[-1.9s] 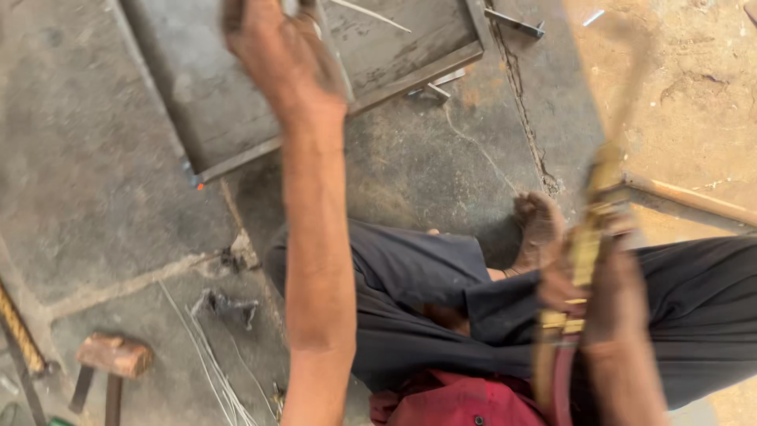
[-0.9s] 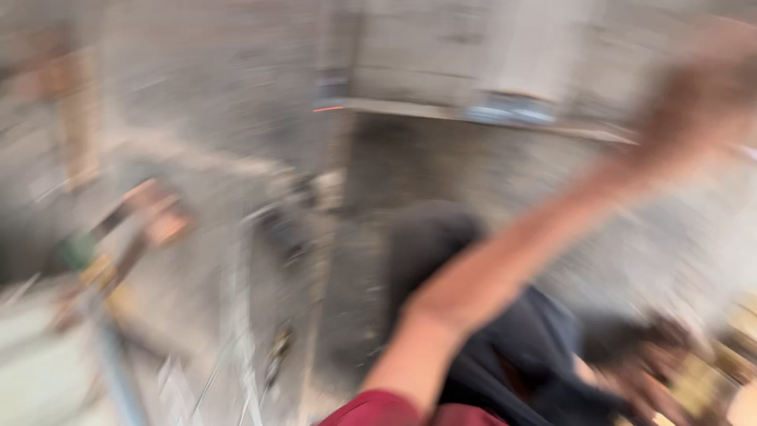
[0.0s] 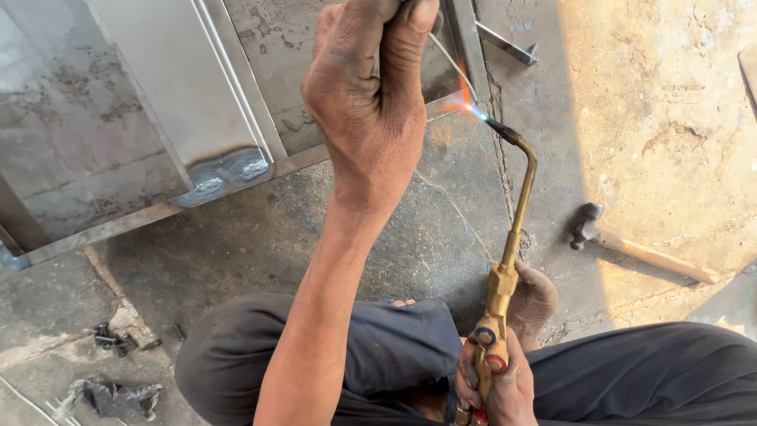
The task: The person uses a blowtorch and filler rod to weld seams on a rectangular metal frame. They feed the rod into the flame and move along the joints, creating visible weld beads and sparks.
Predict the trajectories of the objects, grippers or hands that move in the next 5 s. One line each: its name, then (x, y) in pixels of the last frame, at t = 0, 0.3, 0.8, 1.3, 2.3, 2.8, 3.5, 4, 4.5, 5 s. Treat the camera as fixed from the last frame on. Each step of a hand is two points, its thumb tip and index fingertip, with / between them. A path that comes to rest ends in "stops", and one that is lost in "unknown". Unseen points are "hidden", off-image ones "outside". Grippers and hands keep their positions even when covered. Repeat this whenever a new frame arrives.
brass gas welding torch: (504, 278) (497, 268) (499, 262) (496, 260) (497, 258) stops
thin metal filler rod: (433, 38) outside outside outside outside outside outside outside outside outside
left hand: (429, 18)/(429, 2) (429, 21)/(433, 7) (436, 24)/(439, 10) (441, 23)/(441, 3) (445, 23)/(447, 7) stops
right hand: (520, 361)/(477, 331) (511, 352)/(475, 324) (515, 348)/(475, 322) (514, 340)/(472, 319) (515, 339)/(472, 314) (516, 338)/(471, 317) (518, 338)/(471, 315) (518, 334)/(473, 313) (518, 330)/(474, 312) (519, 327)/(472, 311)

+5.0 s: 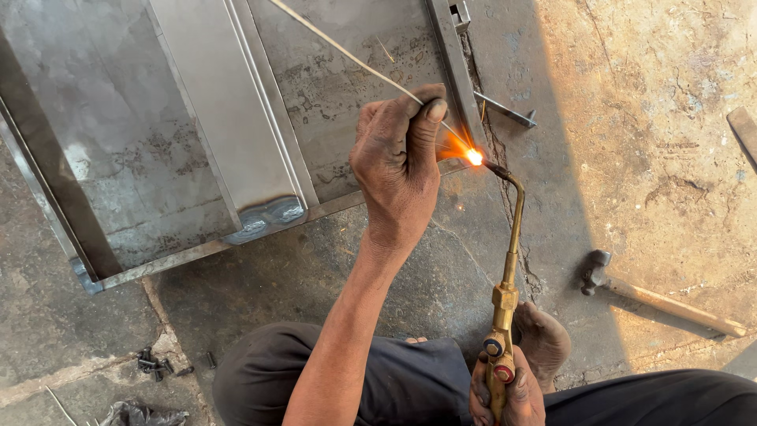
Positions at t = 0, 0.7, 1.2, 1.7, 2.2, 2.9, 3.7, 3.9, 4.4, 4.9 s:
thin metal filler rod: (364, 65) (366, 63) (367, 65) (374, 65) (383, 63) (383, 57) (401, 63) (380, 67) (342, 91) (340, 103)
left hand: (444, 111)/(443, 98) (446, 110)/(446, 98) (451, 113)/(448, 98) (452, 112)/(449, 97) (464, 114)/(458, 99) (471, 118)/(467, 104) (478, 125)/(470, 107) (471, 120)/(465, 98) (473, 132)/(462, 114) (474, 133)/(462, 115)
right hand: (526, 367)/(483, 351) (527, 367)/(483, 349) (528, 364)/(483, 347) (541, 379)/(489, 352) (529, 361)/(480, 348) (529, 364)/(480, 347) stops

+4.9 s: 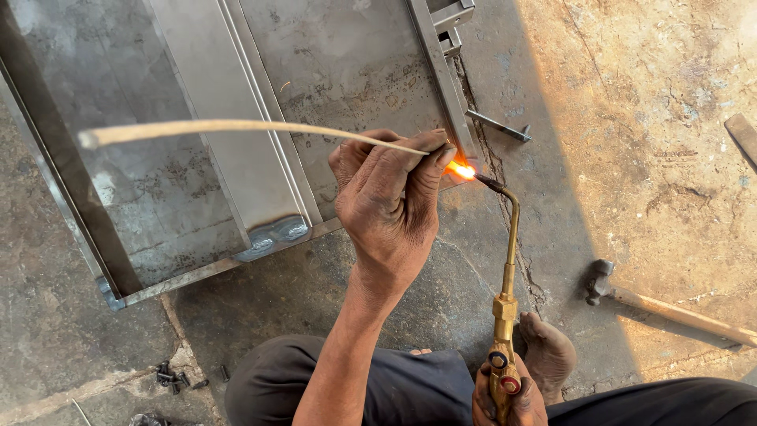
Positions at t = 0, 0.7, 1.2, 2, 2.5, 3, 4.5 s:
thin metal filler rod: (331, 133) (343, 129) (337, 127) (342, 116) (342, 115) (355, 112) (391, 138)

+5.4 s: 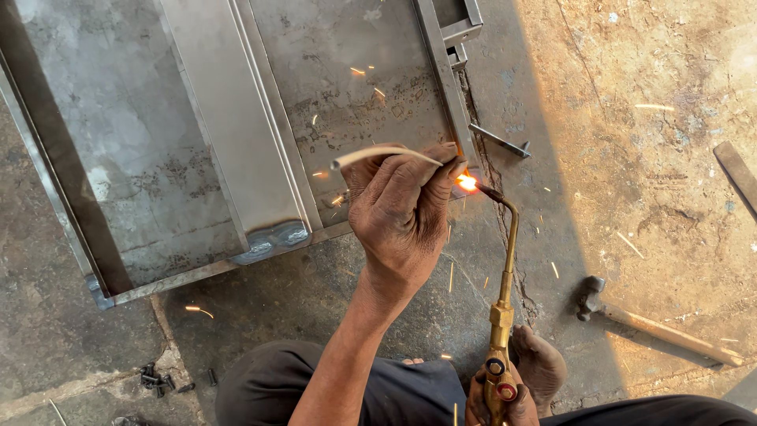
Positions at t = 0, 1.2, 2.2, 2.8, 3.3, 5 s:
brass gas welding torch: (502, 314) (501, 314) (500, 314) (499, 315) (500, 313) (722, 353)
right hand: (526, 380)/(480, 366) (525, 374)/(483, 358) (524, 371)/(484, 353) (524, 370)/(485, 350) (526, 369)/(488, 347) outside/(648, 397)

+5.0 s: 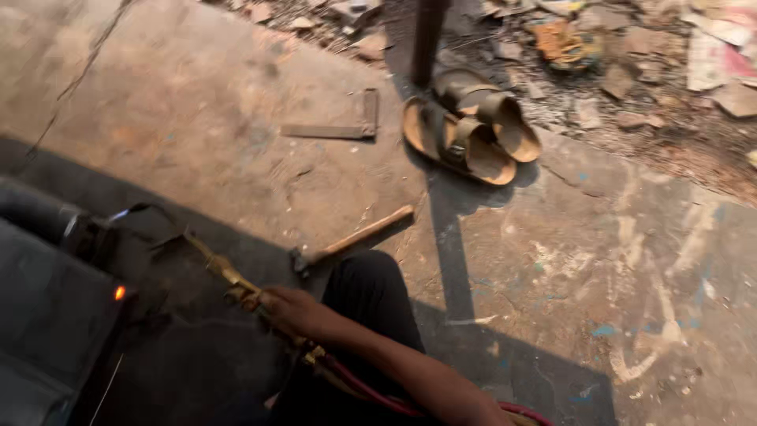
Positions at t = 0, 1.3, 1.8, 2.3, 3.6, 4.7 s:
brass gas welding torch: (222, 269) (229, 284) (242, 281) (241, 286) stops
right hand: (261, 300)/(251, 310) (253, 285)/(277, 306) (267, 282)/(290, 304) (267, 287)/(282, 308) (264, 290)/(278, 310) (263, 293)/(277, 313)

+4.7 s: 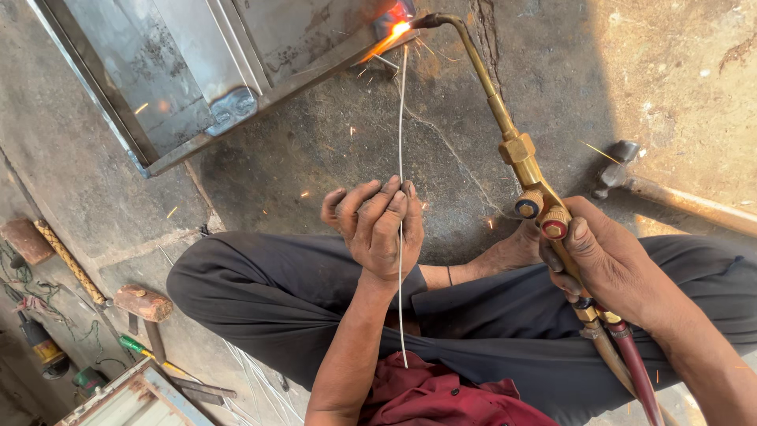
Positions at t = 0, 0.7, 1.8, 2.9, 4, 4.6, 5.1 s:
left hand: (414, 187)/(405, 201) (411, 183)/(404, 197) (411, 174)/(406, 188) (411, 175)/(405, 187) (410, 170)/(405, 181) (411, 166)/(405, 175) (412, 165)/(406, 175)
right hand: (575, 224)/(537, 232) (575, 224)/(538, 229) (600, 220)/(551, 235) (586, 213)/(548, 236) stops

